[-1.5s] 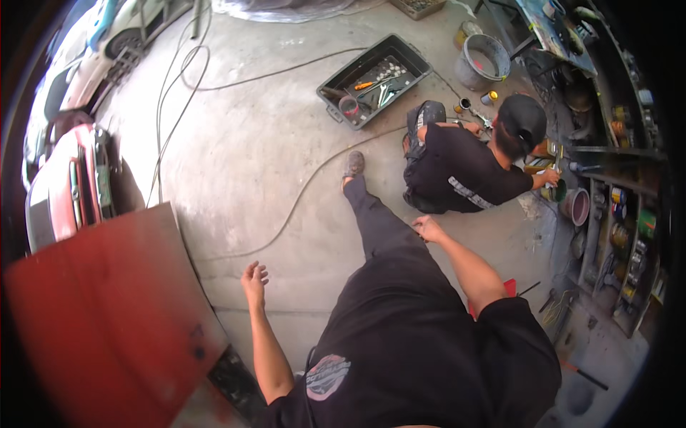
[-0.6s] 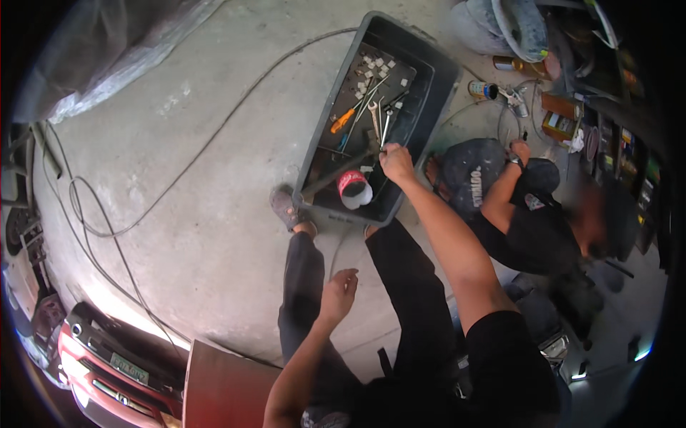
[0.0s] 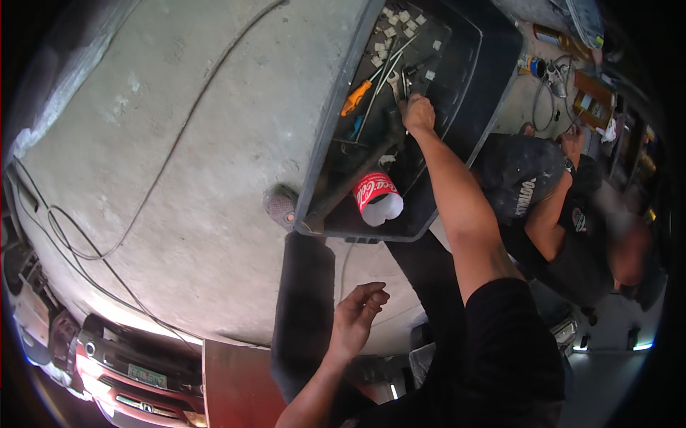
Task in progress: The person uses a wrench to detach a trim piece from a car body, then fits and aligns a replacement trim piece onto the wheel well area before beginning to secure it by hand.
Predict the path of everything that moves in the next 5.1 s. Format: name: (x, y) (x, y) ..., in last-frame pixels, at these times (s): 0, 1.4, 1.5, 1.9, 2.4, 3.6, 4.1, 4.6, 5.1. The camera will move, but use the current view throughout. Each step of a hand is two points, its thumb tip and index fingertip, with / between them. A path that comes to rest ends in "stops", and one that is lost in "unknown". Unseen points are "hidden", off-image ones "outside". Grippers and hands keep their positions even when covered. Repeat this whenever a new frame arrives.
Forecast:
silver combination wrench: (406, 90) (422, 376) (428, 366) (496, 340) (502, 333) (581, 294) (568, 302) (558, 299) (554, 300)
L-shaped metal key: hidden hidden hidden (503, 341) (504, 329) (585, 294) (571, 304) (561, 300) (557, 302)
left hand: (380, 295)/(383, 287) (344, 366)/(337, 352) (375, 346)/(368, 333) (495, 345)/(490, 334) (581, 264)/(579, 258) (604, 261)/(603, 257) (581, 281)/(580, 279) (572, 284)/(571, 283) (566, 291)/(565, 290)
right hand: (403, 102)/(412, 102) (410, 381)/(410, 380) (416, 373)/(415, 371) (490, 346)/(487, 346) (499, 334)/(498, 336) (583, 295)/(581, 295) (569, 303)/(569, 301) (558, 300)/(557, 300) (554, 301)/(553, 301)

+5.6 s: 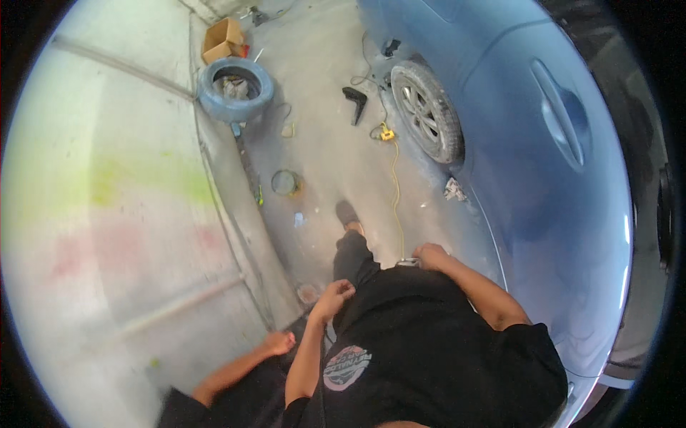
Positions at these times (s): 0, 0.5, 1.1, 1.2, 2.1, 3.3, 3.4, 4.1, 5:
silver combination wrench: (409, 261) (342, 159) (341, 106) (350, 99) (380, 80) (374, 47) (377, 45) (376, 42) (379, 39)
L-shaped metal key: (403, 263) (333, 152) (335, 90) (346, 85) hidden (378, 86) stops
left hand: (353, 290)/(350, 292) (280, 184)/(283, 188) (302, 123)/(305, 126) (294, 112)/(298, 119) (372, 70)/(374, 71) (370, 41)/(373, 40) (376, 42)/(379, 40) (386, 38)/(388, 36) (382, 36)/(385, 36)
right hand: (420, 264)/(416, 259) (360, 164)/(355, 163) (330, 108)/(330, 111) (343, 99)/(343, 103) (379, 84)/(382, 85) (392, 56)/(400, 54) (377, 49)/(382, 45) (387, 43)/(386, 40) (374, 41)/(383, 38)

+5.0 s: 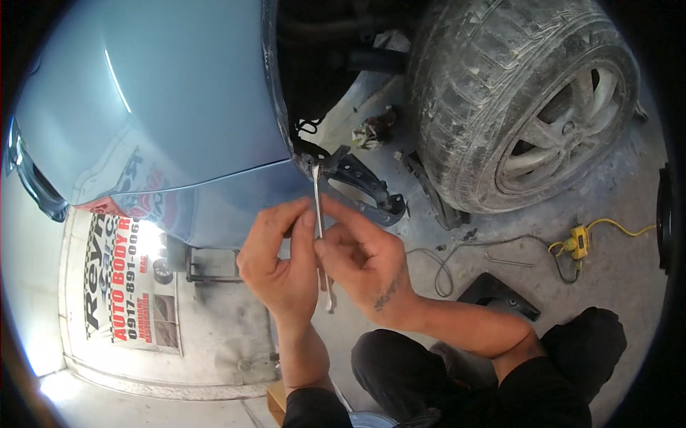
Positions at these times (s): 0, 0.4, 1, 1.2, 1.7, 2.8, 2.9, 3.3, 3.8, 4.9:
silver combination wrench: (320, 230) (336, 168) (330, 152) (331, 125) (333, 257) (327, 152) (332, 107) (329, 253) (334, 160) (337, 170)
left hand: (307, 214)/(304, 203) (306, 201)/(301, 196) (322, 170)/(313, 188) (321, 171)/(313, 191) (306, 189)/(295, 189) (321, 175)/(312, 192) (319, 176)/(310, 191) (294, 198)/(293, 195) (324, 205)/(320, 202) (348, 222)/(341, 209)
right hand: (325, 251)/(317, 212) (354, 174)/(346, 154) (352, 144)/(346, 127) (345, 108)/(340, 91) (342, 253)/(323, 237) (346, 128)/(340, 115) (341, 113)/(336, 90) (336, 249)/(326, 237) (355, 152)/(356, 143) (354, 177)/(348, 158)

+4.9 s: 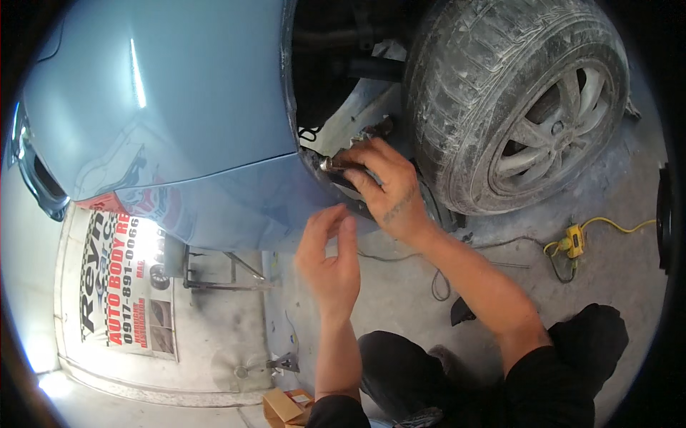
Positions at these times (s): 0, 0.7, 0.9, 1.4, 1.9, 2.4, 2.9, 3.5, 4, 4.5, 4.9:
silver combination wrench: (339, 165) (330, 94) (325, 222) (350, 178) (395, 252) (395, 274) (409, 310) (395, 315) stops
small dark bolt: hidden hidden hidden (327, 163) (321, 162) (334, 157) hidden hidden hidden (433, 269) (433, 270)
left hand: (347, 219)/(340, 207) (324, 179)/(313, 178) (323, 186)/(313, 182) (353, 214)/(343, 193) (386, 260)/(388, 253) (386, 282)/(388, 276) (412, 321)/(410, 322) (428, 277)/(428, 272) (438, 255)/(437, 249) (433, 275)/(433, 270) (433, 276)/(434, 272)
right hand: (354, 176)/(347, 158) (341, 139)/(331, 118) (335, 189)/(322, 172) (367, 198)/(357, 188) (328, 170)/(333, 173) (341, 160)/(342, 150) (501, 271)/(504, 267) (482, 275)/(484, 271) (463, 267)/(465, 262) (436, 268)/(437, 271) (435, 269)/(438, 271)

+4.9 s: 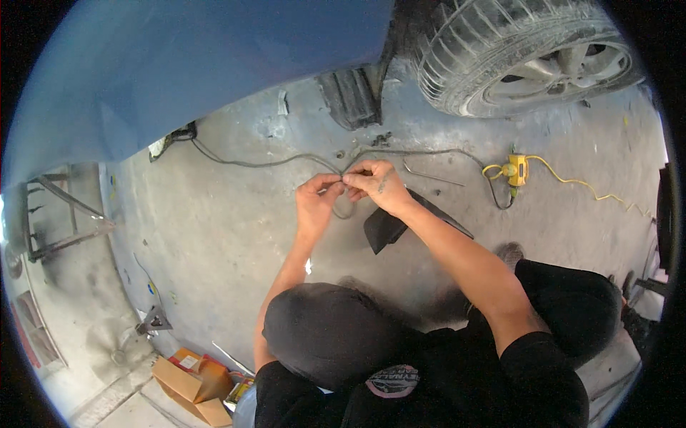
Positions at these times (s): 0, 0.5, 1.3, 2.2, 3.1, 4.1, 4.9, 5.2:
black ribbed plastic splash shield: (354, 94) (354, 94) (354, 94) (361, 106) (309, 177) (294, 140) outside outside
small dark bolt: (342, 178) (349, 186) (378, 143) hidden (399, 153) hidden hidden hidden
left hand: (340, 185)/(340, 180) (348, 190)/(348, 186) (344, 176)/(343, 165) (321, 107)/(318, 107) (295, 229)/(287, 210) (364, 265)/(326, 243) (376, 104)/(341, 64) (372, 27)/(321, 3)
right hand: (348, 176)/(349, 179) (352, 185)/(353, 182) (381, 141)/(381, 142) (396, 144)/(399, 144) (407, 152)/(399, 151) (433, 38)/(405, 22) outside outside

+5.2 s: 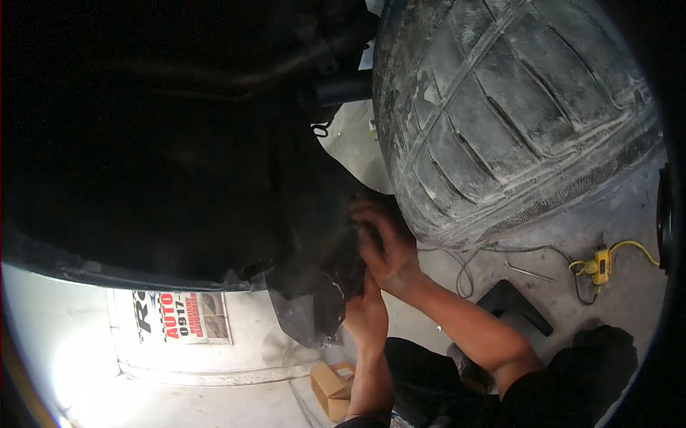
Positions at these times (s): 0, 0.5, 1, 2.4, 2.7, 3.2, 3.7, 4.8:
black ribbed plastic splash shield: (327, 246) (309, 224) (305, 213) (317, 197) (313, 197) (315, 189) (315, 196) (310, 197)
left hand: (371, 269)/(357, 258) (375, 258)/(359, 245) (363, 298)/(366, 268) (331, 267)/(322, 239) stops
right hand: (368, 229)/(359, 213) (342, 194)/(337, 178) (332, 192)/(328, 175) (294, 141)/(298, 132) (291, 142)/(295, 132) (296, 137)/(299, 125) (291, 142)/(297, 130) (306, 155)/(292, 133)

